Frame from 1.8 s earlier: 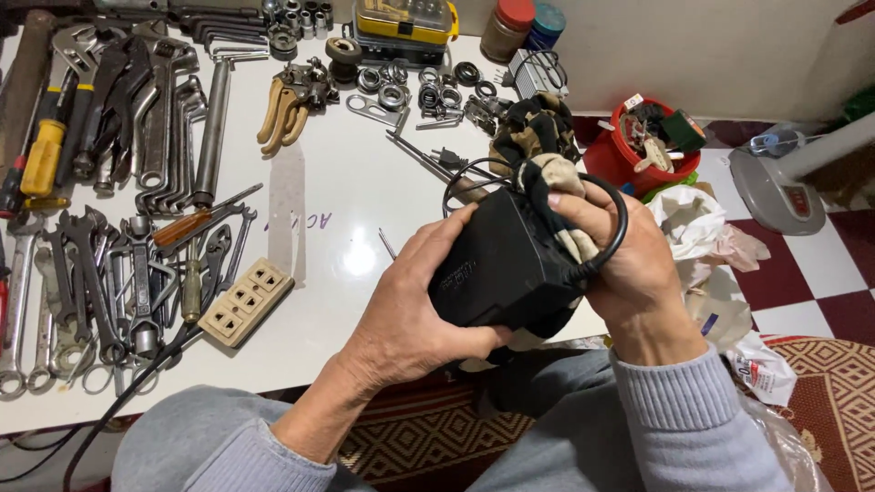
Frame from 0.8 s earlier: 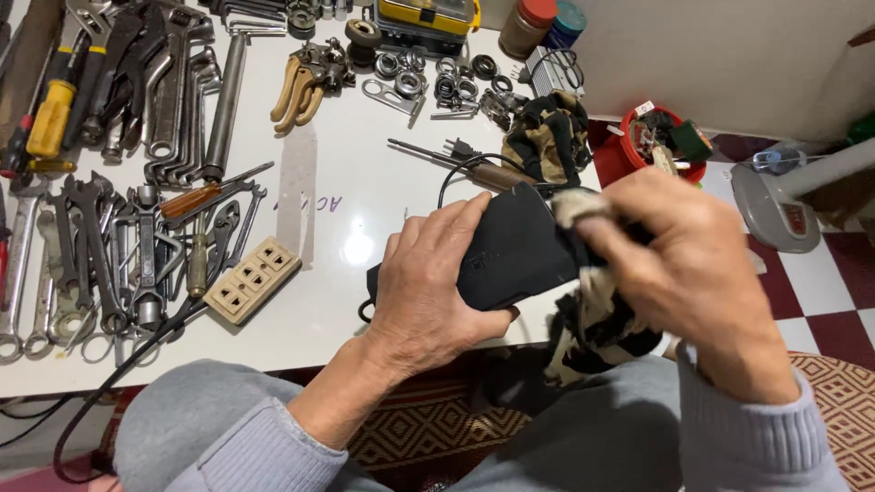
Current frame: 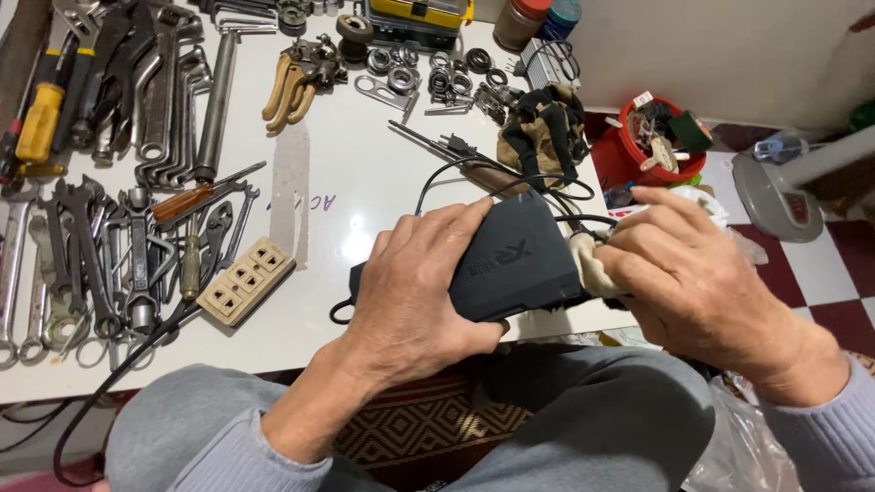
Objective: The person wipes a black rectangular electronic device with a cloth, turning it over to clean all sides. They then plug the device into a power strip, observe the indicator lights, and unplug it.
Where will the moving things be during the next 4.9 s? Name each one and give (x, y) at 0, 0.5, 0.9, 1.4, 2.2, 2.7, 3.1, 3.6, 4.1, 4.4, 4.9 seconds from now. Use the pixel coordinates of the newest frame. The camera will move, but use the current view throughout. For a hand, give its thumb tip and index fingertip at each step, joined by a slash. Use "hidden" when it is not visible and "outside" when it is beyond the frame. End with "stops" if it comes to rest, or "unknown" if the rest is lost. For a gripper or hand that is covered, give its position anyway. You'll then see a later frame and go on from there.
black rectangular charger with cables: (492, 267) (468, 244) (420, 227) (502, 105) (662, 41) (580, 153) (550, 165) (514, 171) (547, 180) (572, 178) (583, 196)
black and cream patterned cloth: (591, 264) (608, 213) (569, 179) (623, 134) (643, 139) (575, 252) (577, 244) (574, 258) (582, 246) stops
left hand: (492, 330)/(488, 201) (479, 312)/(442, 176) (437, 298)/(388, 157) (511, 194)/(500, 10) (637, 147)/(552, 73) (688, 115)/(666, 6) (653, 124)/outside (597, 152)/(505, 19) (623, 215)/(522, 72) (638, 208)/(535, 77) (620, 169)/(590, 137)
right hand: (626, 259)/(603, 262) (669, 196)/(639, 197) (608, 157)/(608, 150) (652, 83)/(705, 55) (670, 118)/(715, 114) (601, 252)/(612, 208) (633, 238)/(623, 208) (591, 205)/(620, 162) (528, 190)/(503, 176) (567, 156)/(559, 154) (516, 211)/(507, 231)

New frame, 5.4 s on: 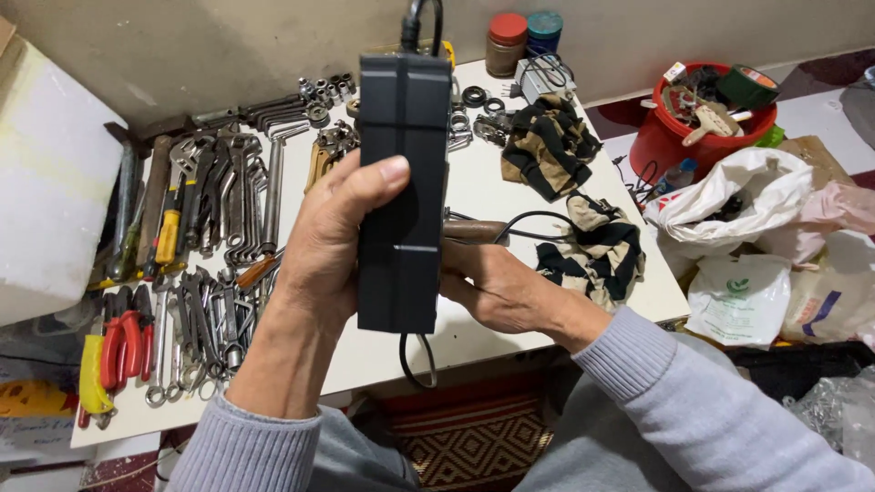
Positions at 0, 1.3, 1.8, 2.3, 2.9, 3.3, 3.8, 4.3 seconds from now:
black rectangular charger with cables: (403, 198) (228, 165) (304, 177) (296, 209) (248, 162) (276, 155) (280, 151) (287, 154)
left hand: (400, 170)/(410, 166) (167, 103)/(225, 114) (260, 136)/(265, 136) (265, 175)/(295, 173) (189, 112)/(252, 135) (222, 105)/(272, 119) (237, 95)/(271, 105) (257, 106)/(271, 107)
right hand: (432, 279)/(435, 285) (654, 224)/(643, 194) unknown

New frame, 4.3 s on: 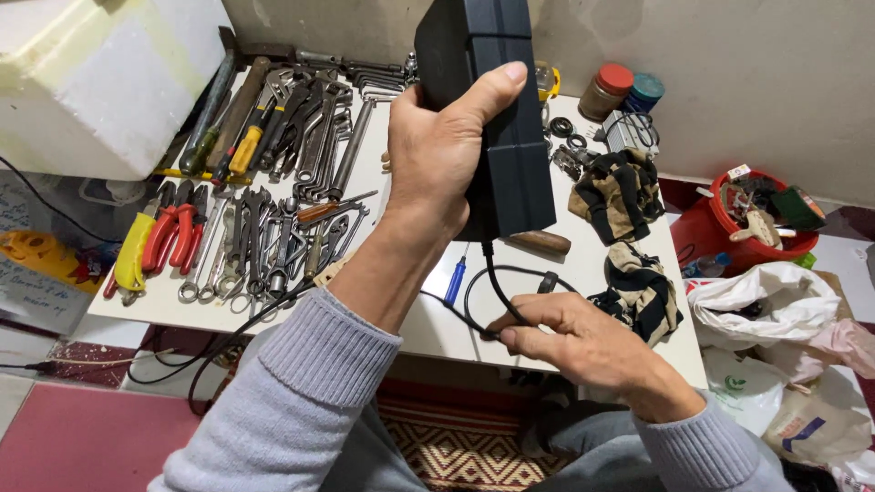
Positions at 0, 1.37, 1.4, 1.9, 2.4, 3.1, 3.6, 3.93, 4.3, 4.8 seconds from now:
black rectangular charger with cables: (500, 120) (515, 118) (515, 118) (508, 117) (484, 110) (544, 171) (587, 257) (580, 279) (566, 271) (599, 241)
left hand: (518, 71)/(496, 75) (535, 45)/(476, 40) (537, 46)/(482, 42) (517, 45)/(458, 42) (488, 44)/(417, 35) (564, 205)/(518, 117) (591, 271)/(594, 200) (576, 284)/(596, 210) (556, 276)/(590, 205) (587, 253)/(616, 178)
right hand: (501, 336)/(492, 349) (528, 319)/(523, 272) (524, 325)/(519, 274) (530, 362)/(492, 334) (594, 380)/(567, 319) (743, 160)/(771, 89) (721, 125)/(747, 107) (727, 136)/(727, 107) (749, 118)/(716, 112) (773, 167)/(654, 93)

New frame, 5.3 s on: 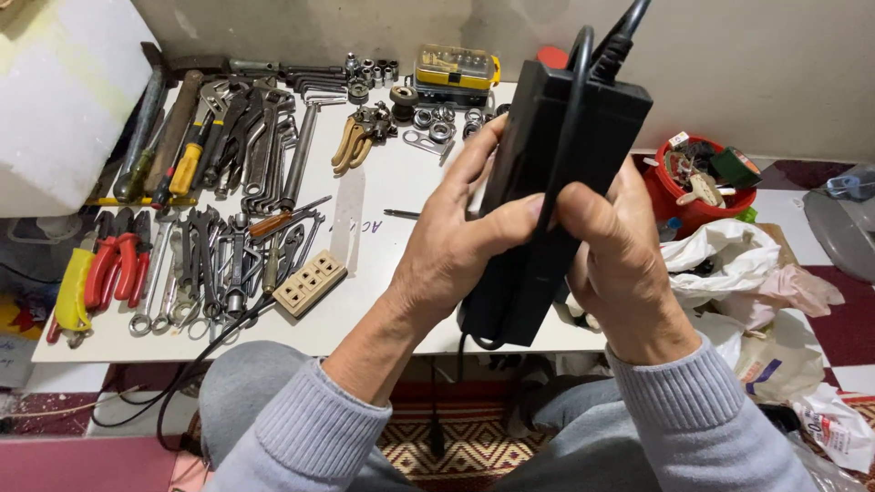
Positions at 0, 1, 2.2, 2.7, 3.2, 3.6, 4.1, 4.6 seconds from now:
black rectangular charger with cables: (551, 198) (529, 160) (527, 289) (552, 341) (552, 312) (536, 256) (491, 197) (544, 217)
left hand: (533, 203)/(512, 116) (546, 174)/(531, 131) (527, 340)/(523, 225) (530, 391)/(575, 281) (508, 363)/(570, 301) (503, 305)/(567, 235) (458, 220)/(524, 214) (594, 260)/(526, 186)
right hand: (575, 195)/(550, 123) (662, 207)/(523, 122) (704, 314)/(711, 289) (723, 243)/(706, 214) (695, 195)/(668, 171) (604, 235)/(591, 205) (564, 265)/(551, 229) (536, 316)/(519, 253)

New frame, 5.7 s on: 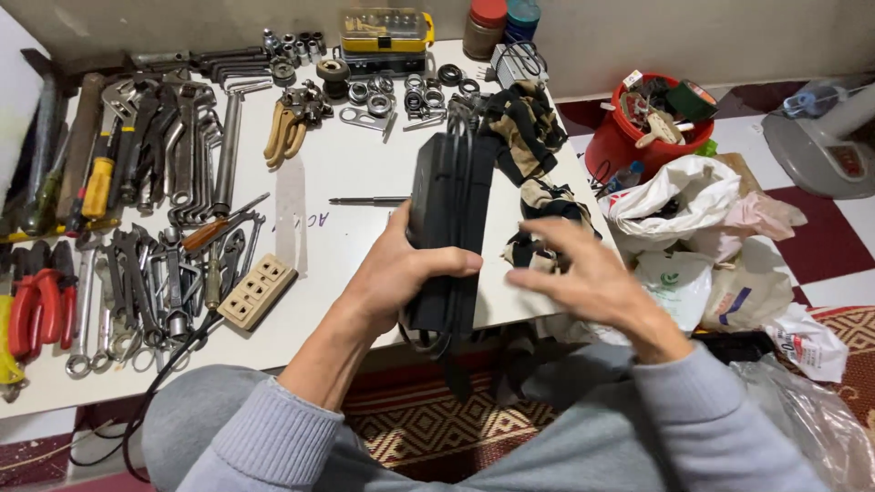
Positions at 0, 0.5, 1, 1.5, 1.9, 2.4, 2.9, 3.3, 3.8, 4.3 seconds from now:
black rectangular charger with cables: (448, 235) (431, 232) (450, 299) (444, 265) (449, 300) (452, 262) (479, 237) (516, 191) (562, 144) (525, 148)
black and cream patterned cloth: (547, 232) (546, 242) (437, 239) (439, 218) (440, 235) (474, 189) (589, 209) (569, 240) (560, 246) (551, 219)
left hand: (490, 262)/(444, 206) (442, 258)/(452, 234) (476, 253)/(465, 231) (478, 279)/(450, 226) (482, 285)/(446, 220) (494, 288)/(445, 221) (489, 298)/(451, 188) (509, 240)/(494, 137) (574, 196)/(540, 126) (528, 213)/(501, 113)
right hand: (507, 278)/(522, 226) (568, 252)/(561, 240) (520, 254)/(472, 199) (520, 233)/(484, 190) (511, 277)/(456, 244) (532, 222)/(488, 174) (610, 219)/(597, 184) (558, 272)/(556, 228) (569, 283)/(561, 246) (560, 235)/(551, 195)

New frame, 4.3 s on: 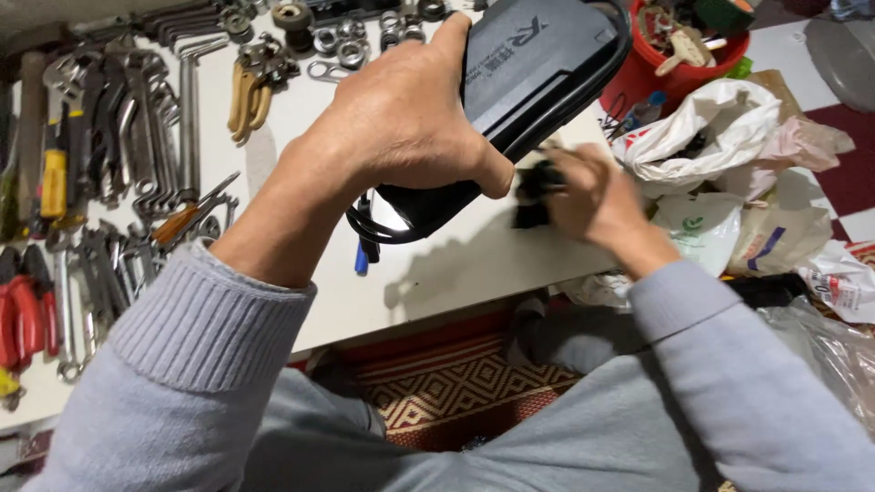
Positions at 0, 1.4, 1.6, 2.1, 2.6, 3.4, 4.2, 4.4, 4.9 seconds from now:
black rectangular charger with cables: (499, 102) (363, 142) (362, 158) (401, 167) (449, 204) (472, 212) (459, 207) (457, 205) (466, 194)
black and cream patterned cloth: (540, 189) (405, 306) (386, 269) (434, 270) (554, 216) (551, 183) (490, 175) (480, 179) (564, 190)
left hand: (505, 189)/(468, 55) (370, 237)/(339, 72) (375, 257)/(331, 84) (404, 266)/(370, 99) (466, 287)/(429, 155) (467, 263)/(459, 164) (460, 253)/(443, 160) (465, 249)/(446, 154) (457, 244)/(453, 151)
right hand: (561, 194)/(550, 147) (431, 314)/(387, 287) (394, 245)/(408, 244) (441, 254)/(441, 243) (553, 223)/(555, 180) (558, 221)/(539, 170) (511, 190)/(495, 159) (500, 195)/(484, 177) (573, 192)/(583, 180)

